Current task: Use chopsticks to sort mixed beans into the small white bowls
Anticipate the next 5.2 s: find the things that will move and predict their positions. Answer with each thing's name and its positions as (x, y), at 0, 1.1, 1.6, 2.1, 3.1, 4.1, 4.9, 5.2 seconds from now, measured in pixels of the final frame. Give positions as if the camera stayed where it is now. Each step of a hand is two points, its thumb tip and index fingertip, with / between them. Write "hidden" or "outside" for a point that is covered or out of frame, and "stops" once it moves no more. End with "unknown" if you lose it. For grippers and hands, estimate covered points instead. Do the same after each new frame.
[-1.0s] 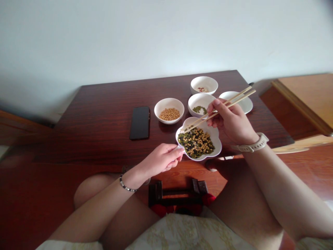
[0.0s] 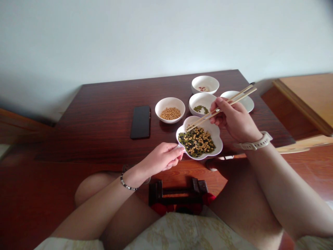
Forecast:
pair of wooden chopsticks: (221, 108) (218, 110) (219, 110) (220, 110) (227, 96) (227, 107) (228, 107) (230, 106)
right hand: (213, 94)/(212, 110) (210, 97)/(209, 113) (211, 97)/(210, 113) (213, 95)/(211, 112) (225, 77)/(221, 94) (219, 93)/(216, 111) stops

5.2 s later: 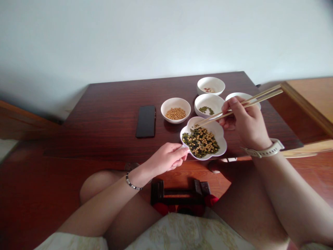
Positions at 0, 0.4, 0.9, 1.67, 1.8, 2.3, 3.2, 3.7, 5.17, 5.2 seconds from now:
pair of wooden chopsticks: (237, 107) (238, 107) (232, 98) (241, 104) (240, 106) (243, 106) (246, 110) (244, 111) (257, 109) (256, 109)
right hand: (226, 95)/(224, 112) (228, 96)/(224, 111) (225, 81)/(222, 99) (233, 88)/(228, 107) (231, 92)/(227, 109) (231, 95)/(227, 111) (234, 98)/(230, 114) (234, 97)/(230, 115) (251, 93)/(243, 112) (248, 93)/(241, 112)

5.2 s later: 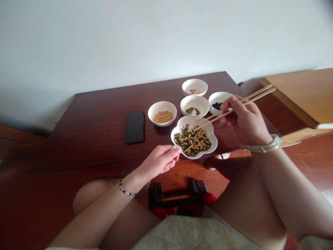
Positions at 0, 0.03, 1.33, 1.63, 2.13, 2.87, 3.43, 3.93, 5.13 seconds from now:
pair of wooden chopsticks: (234, 108) (233, 107) (221, 108) (227, 106) (227, 106) (210, 116) (208, 120) (208, 123) (211, 118)
flower-shaped handled dish of mixed beans: (194, 138) (194, 137) (188, 145) (187, 141) (185, 138) (186, 140) (184, 141) stops
left hand: (187, 150)/(176, 162) (187, 150)/(175, 162) (180, 153)/(167, 168) (180, 151)/(168, 166) (179, 147)/(168, 164) (179, 147)/(167, 164) (178, 149)/(165, 163) (178, 150)/(165, 164) (174, 153)/(164, 164)
right hand: (226, 94)/(223, 111) (223, 94)/(222, 111) (218, 90)/(213, 110) (226, 85)/(220, 106) (226, 85)/(220, 106) (202, 104)/(203, 119) (201, 106)/(203, 123) (200, 111)/(202, 126) (205, 103)/(208, 118)

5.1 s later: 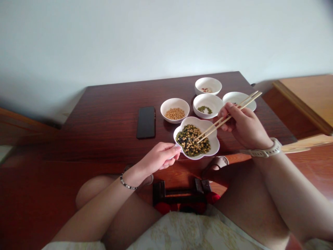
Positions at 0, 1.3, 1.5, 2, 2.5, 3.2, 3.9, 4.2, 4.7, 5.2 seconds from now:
pair of wooden chopsticks: (228, 117) (226, 108) (229, 113) (230, 123) (216, 119) (222, 119) (238, 121) stops
flower-shaped handled dish of mixed beans: (196, 138) (197, 139) (197, 139) (192, 138) (188, 140) stops
left hand: (186, 149)/(176, 159) (192, 150)/(178, 158) (189, 147)/(178, 158) (180, 144)/(173, 149) (172, 136)/(165, 145) (169, 136)/(166, 143) stops
right hand: (223, 101)/(223, 117) (222, 89)/(221, 106) (225, 97)/(222, 114) (228, 110)/(223, 123) (212, 106)/(211, 120) (219, 104)/(215, 120) (229, 110)/(225, 126) (233, 108)/(229, 124) stops

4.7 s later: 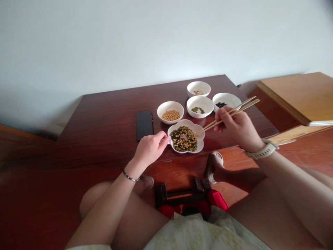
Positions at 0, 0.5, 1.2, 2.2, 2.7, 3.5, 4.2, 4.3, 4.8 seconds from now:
pair of wooden chopsticks: (227, 117) (227, 117) (227, 117) (223, 118) (222, 118) (215, 104) (207, 100) (207, 103) (199, 116)
left hand: (167, 138)/(166, 143) (166, 138)/(166, 143) (166, 138)/(166, 144) (166, 139)/(166, 144) (163, 133)/(163, 140) (149, 123)/(146, 116) (147, 124)/(150, 120) (151, 127)/(155, 127) (162, 138)/(164, 145)
right hand: (218, 107)/(217, 121) (218, 106)/(218, 121) (216, 108)/(216, 123) (214, 108)/(215, 121) (213, 108)/(213, 121) (214, 87)/(210, 103) (205, 84)/(201, 101) (204, 87)/(200, 105) (193, 103)/(193, 119)

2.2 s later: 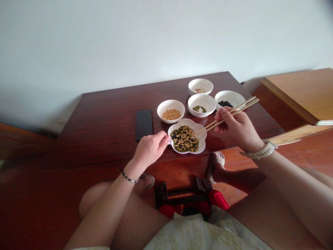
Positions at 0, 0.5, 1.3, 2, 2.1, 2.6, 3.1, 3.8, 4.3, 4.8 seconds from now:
pair of wooden chopsticks: (226, 117) (225, 117) (218, 102) (209, 99) (209, 101) (201, 115) (201, 115) (199, 115) (201, 113) (205, 109)
left hand: (166, 138)/(166, 144) (163, 133)/(163, 139) (149, 122)/(146, 115) (147, 124)/(150, 119) (151, 126)/(155, 126) (162, 138)/(164, 145) (168, 145)/(168, 146) stops
right hand: (217, 107)/(217, 121) (216, 107)/(216, 121) (217, 84)/(212, 102) (208, 81)/(202, 100) (206, 84)/(202, 103) (194, 102)/(194, 118) (193, 101)/(195, 117) (192, 101)/(193, 118) (195, 99)/(197, 114) (201, 93)/(201, 109)

